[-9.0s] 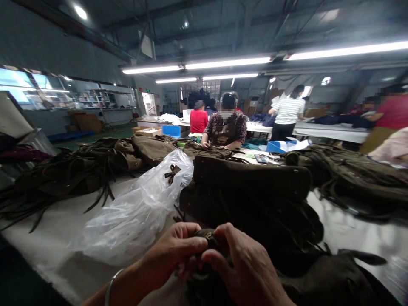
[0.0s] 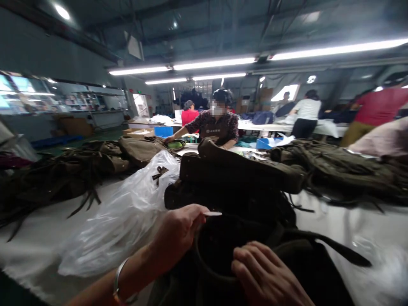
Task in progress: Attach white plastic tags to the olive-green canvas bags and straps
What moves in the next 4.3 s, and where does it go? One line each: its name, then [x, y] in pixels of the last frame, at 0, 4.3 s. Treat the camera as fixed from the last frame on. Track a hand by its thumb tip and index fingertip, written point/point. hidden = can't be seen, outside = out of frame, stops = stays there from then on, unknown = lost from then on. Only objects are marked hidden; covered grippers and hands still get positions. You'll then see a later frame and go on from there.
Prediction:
olive-green canvas bag: [249, 259] [246, 278]
white serrated plastic tag: [212, 213] [270, 268]
left hand: [202, 217]/[206, 224] [269, 259]/[259, 264]

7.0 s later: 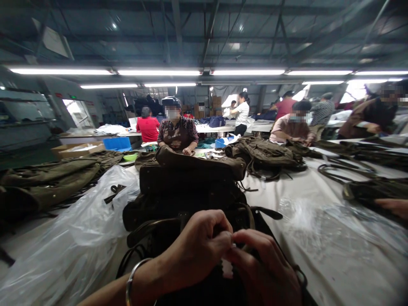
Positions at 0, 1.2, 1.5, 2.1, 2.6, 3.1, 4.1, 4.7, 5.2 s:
olive-green canvas bag: [214, 259] [214, 259] [214, 259] [219, 263] [209, 240] [205, 220] [217, 210] [213, 215] [216, 216]
white serrated plastic tag: [228, 259] [224, 252] [222, 244] [233, 210] [199, 173] [199, 164] [225, 172] [223, 182] [228, 182]
left hand: [231, 237]/[230, 243] [226, 219]/[226, 228] [226, 209]/[225, 217] [229, 204]/[233, 222] [207, 190]/[204, 176] [204, 173]/[203, 169] [225, 167]/[223, 172] [228, 173]/[221, 181] [235, 172]/[226, 180]
right hand: [239, 257]/[226, 251] [234, 245]/[225, 251] [226, 267]/[223, 271] [238, 195]/[238, 207] [225, 192]/[220, 183] [226, 165]/[220, 163] [246, 175]/[239, 176] [240, 186]/[234, 185] [243, 187]/[241, 183]

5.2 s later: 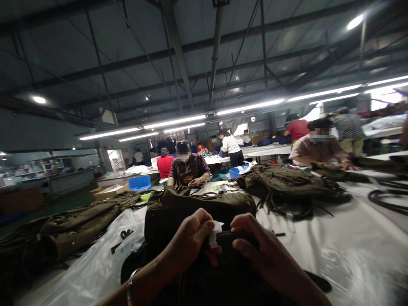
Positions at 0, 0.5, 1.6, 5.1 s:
olive-green canvas bag: [220, 279] [222, 300] [229, 305] hidden
white serrated plastic tag: [215, 233] [226, 227] [231, 232] hidden
left hand: [220, 220]/[215, 229] [229, 217]/[227, 224] [231, 226]/[230, 235] [188, 234]/[191, 215]
right hand: [233, 240]/[232, 233] [231, 237]/[231, 235] [242, 221]/[234, 228] unknown

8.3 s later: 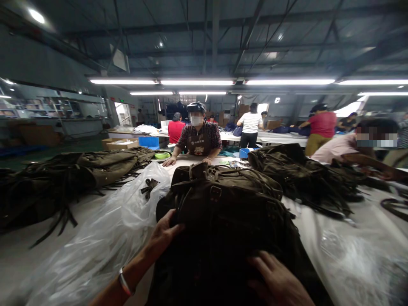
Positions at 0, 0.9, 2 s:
olive-green canvas bag: [229, 242] [229, 247] [254, 267]
left hand: [185, 224]/[185, 213] [174, 232]/[172, 215] outside
right hand: [261, 270]/[254, 253] [251, 213]/[243, 210] unknown

